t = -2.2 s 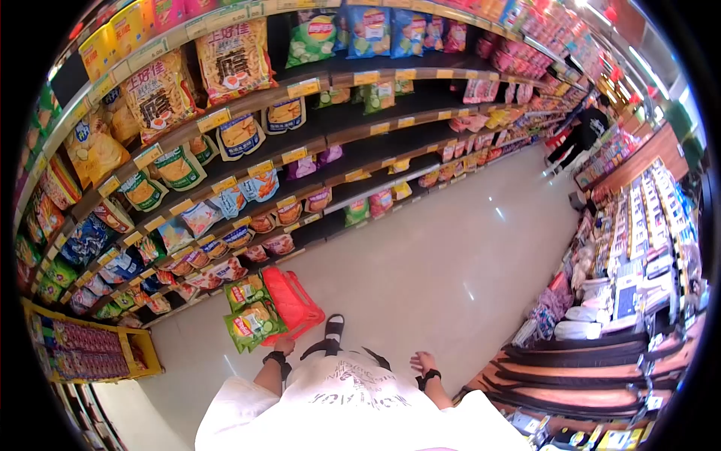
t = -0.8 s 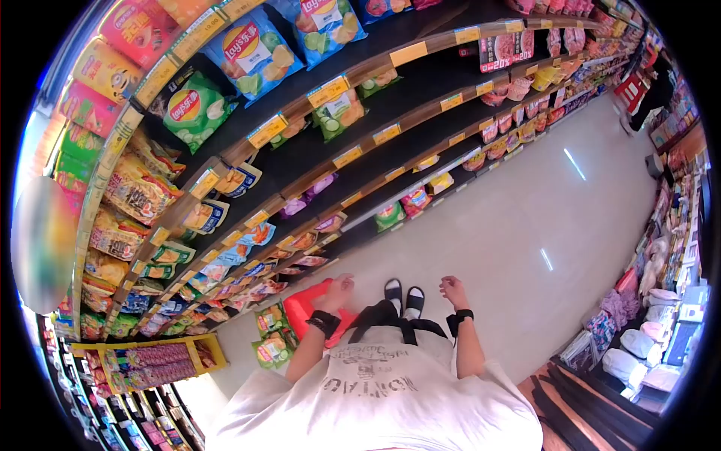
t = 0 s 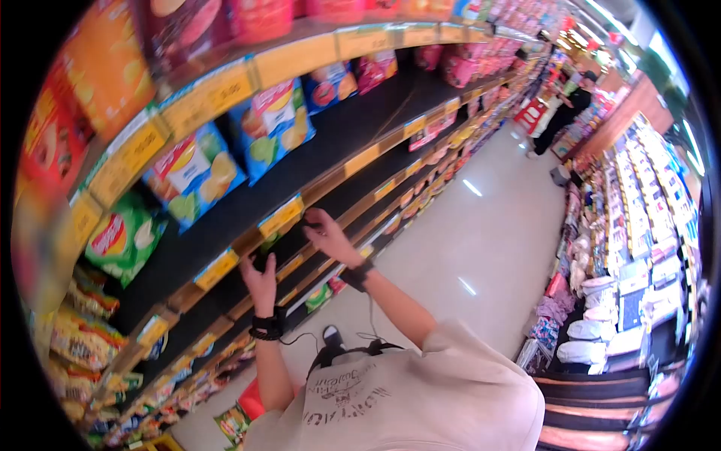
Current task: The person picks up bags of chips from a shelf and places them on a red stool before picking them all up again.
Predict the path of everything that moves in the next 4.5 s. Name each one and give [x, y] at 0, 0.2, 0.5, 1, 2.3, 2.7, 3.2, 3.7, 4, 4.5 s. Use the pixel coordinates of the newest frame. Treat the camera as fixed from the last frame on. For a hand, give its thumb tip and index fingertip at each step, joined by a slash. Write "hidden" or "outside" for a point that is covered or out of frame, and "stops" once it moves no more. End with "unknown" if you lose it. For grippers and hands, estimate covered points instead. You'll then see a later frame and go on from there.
green Lay's chip bag: [268, 242] [276, 244] [289, 247] [311, 252] outside outside outside [218, 436] [221, 434] [223, 432]
left hand: [270, 255]/[252, 245] [269, 242]/[250, 232] [274, 236]/[261, 229] [317, 294]/[296, 276] outside outside outside [239, 441]/[240, 447] [234, 436]/[235, 443] [267, 449]/[267, 450]
right hand: [305, 231]/[307, 214] [290, 215]/[291, 185] [286, 217]/[282, 201] [332, 272]/[335, 240] outside outside outside/[262, 446] [219, 435]/[216, 428] [219, 429]/[217, 425] [217, 428]/[215, 421]

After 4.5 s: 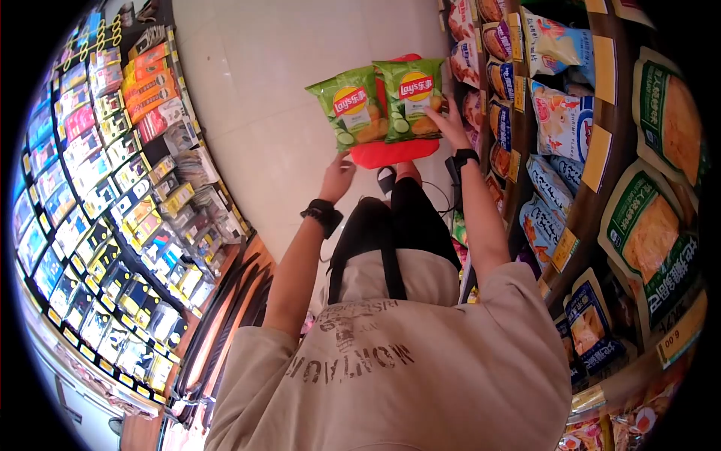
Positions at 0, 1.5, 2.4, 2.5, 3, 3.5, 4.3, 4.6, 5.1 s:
left hand: [353, 166]/[349, 152] [308, 219]/[313, 211] [357, 304]/[365, 299] [357, 300]/[364, 294] [397, 335]/[405, 332] [456, 392]/[467, 394] [492, 378]/[499, 374] [495, 378]/[501, 374] [481, 396]/[489, 390]
right hand: [427, 107]/[437, 94] [363, 316]/[364, 311] [350, 343]/[354, 339] [350, 343]/[353, 340] [371, 351]/[374, 348] [434, 386]/[441, 384] [495, 389]/[500, 389] [497, 390]/[502, 389] [482, 399]/[488, 398]

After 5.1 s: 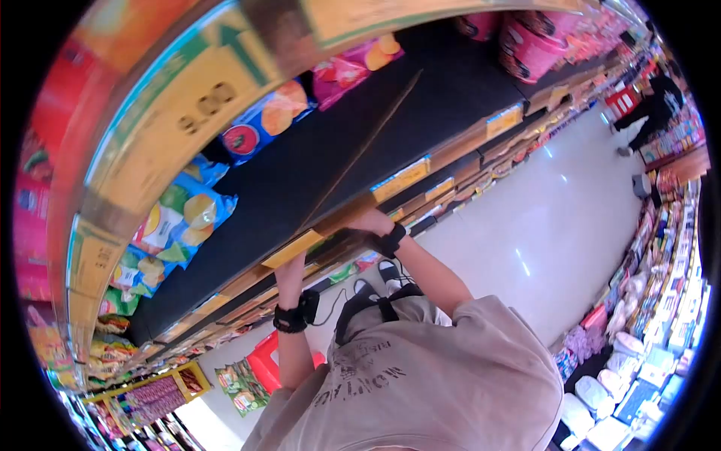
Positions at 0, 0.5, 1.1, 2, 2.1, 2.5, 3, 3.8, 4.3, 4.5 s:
green Lay's chip bag: hidden [332, 265] [305, 358] [282, 443] [272, 443] [249, 445] [247, 439] [234, 420] [230, 406] [233, 406]
left hand: [304, 244]/[295, 236] [334, 287]/[304, 269] [323, 383]/[295, 372] outside outside [260, 450]/outside [254, 446]/[256, 445] [242, 424]/[242, 424] [234, 408]/[237, 409] [242, 405]/[244, 409]
right hand: [331, 209]/[327, 193] [341, 267]/[354, 238] [327, 363]/[317, 337] [294, 438]/[287, 431] [282, 439]/[276, 433] [252, 441]/[249, 436] [249, 435]/[248, 429] [231, 415]/[232, 409] [226, 400]/[228, 395] [226, 402]/[227, 395]

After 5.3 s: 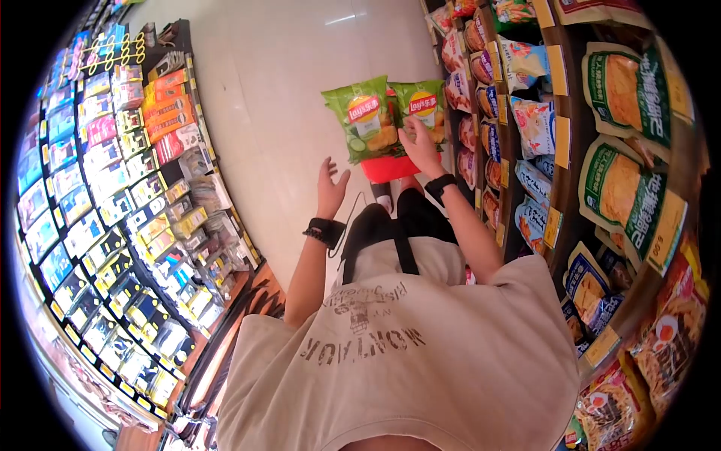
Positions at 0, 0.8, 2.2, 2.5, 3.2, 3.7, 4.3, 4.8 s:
green Lay's chip bag: [535, 372] [535, 372] [535, 372] [535, 372] hidden hidden hidden [490, 404]
left hand: [349, 173]/[329, 157] [305, 241]/[306, 238] [417, 364]/[430, 361] [424, 378]/[437, 377] [483, 383]/[497, 384] [521, 371]/[530, 364] [525, 360]/[536, 353] [478, 398]/[494, 393]
right hand: [399, 131]/[406, 117] [407, 202]/[410, 198] [438, 373]/[443, 369] [433, 384]/[437, 381] [475, 395]/[481, 391] [516, 392]/[523, 395] [518, 391]/[525, 395] [482, 405]/[491, 398]

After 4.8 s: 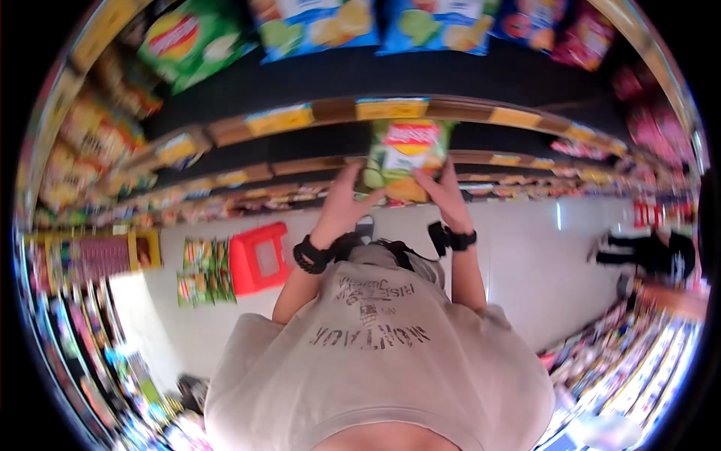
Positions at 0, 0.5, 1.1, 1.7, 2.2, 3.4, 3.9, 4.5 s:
green Lay's chip bag: [407, 158] [400, 241] [357, 287] [293, 343] [262, 367] [222, 292] [221, 272] [191, 279]
left hand: [382, 191]/[367, 163] [396, 281]/[366, 244] [359, 327]/[328, 290] [295, 373]/[269, 348] [270, 390]/[254, 374] [232, 309]/[213, 308] [238, 306]/[221, 301] [208, 307]/[195, 303]
right hand: [416, 172]/[429, 151] [414, 265]/[409, 240] [376, 300]/[367, 280] [315, 343]/[305, 323] [275, 362]/[268, 349] [229, 284]/[225, 274] [232, 264]/[230, 257] [203, 279]/[197, 264]

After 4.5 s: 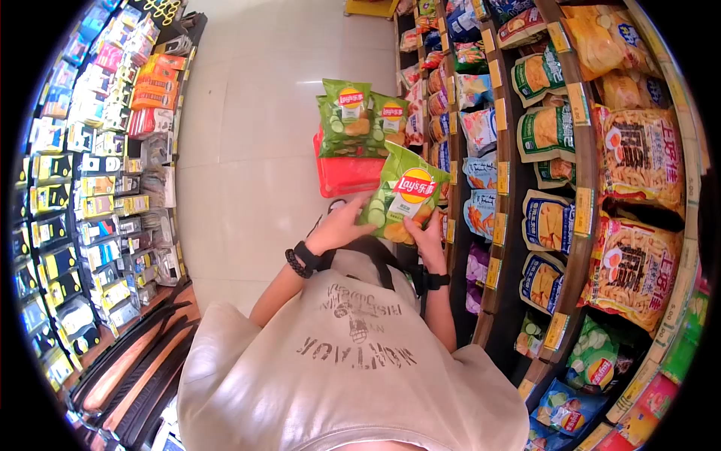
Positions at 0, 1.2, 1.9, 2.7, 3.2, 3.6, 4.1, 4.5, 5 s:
green Lay's chip bag: [407, 196] [403, 108] [392, 108] [399, 111] stops
left hand: [372, 227]/[371, 191] [394, 127]/[383, 106] [388, 130]/[384, 108] [333, 179]/[322, 166] [316, 179]/[309, 172] [280, 178]/[275, 170] [246, 210]/[244, 204] [242, 268]/[244, 266] [261, 197]/[265, 190]
right hand: [407, 220]/[420, 202] [411, 106]/[416, 105] [398, 107]/[416, 100] [412, 106]/[425, 105] [423, 115]/[432, 114] [427, 123]/[436, 122] [396, 156]/[402, 155] [383, 208]/[382, 207] [383, 293]/[382, 291]

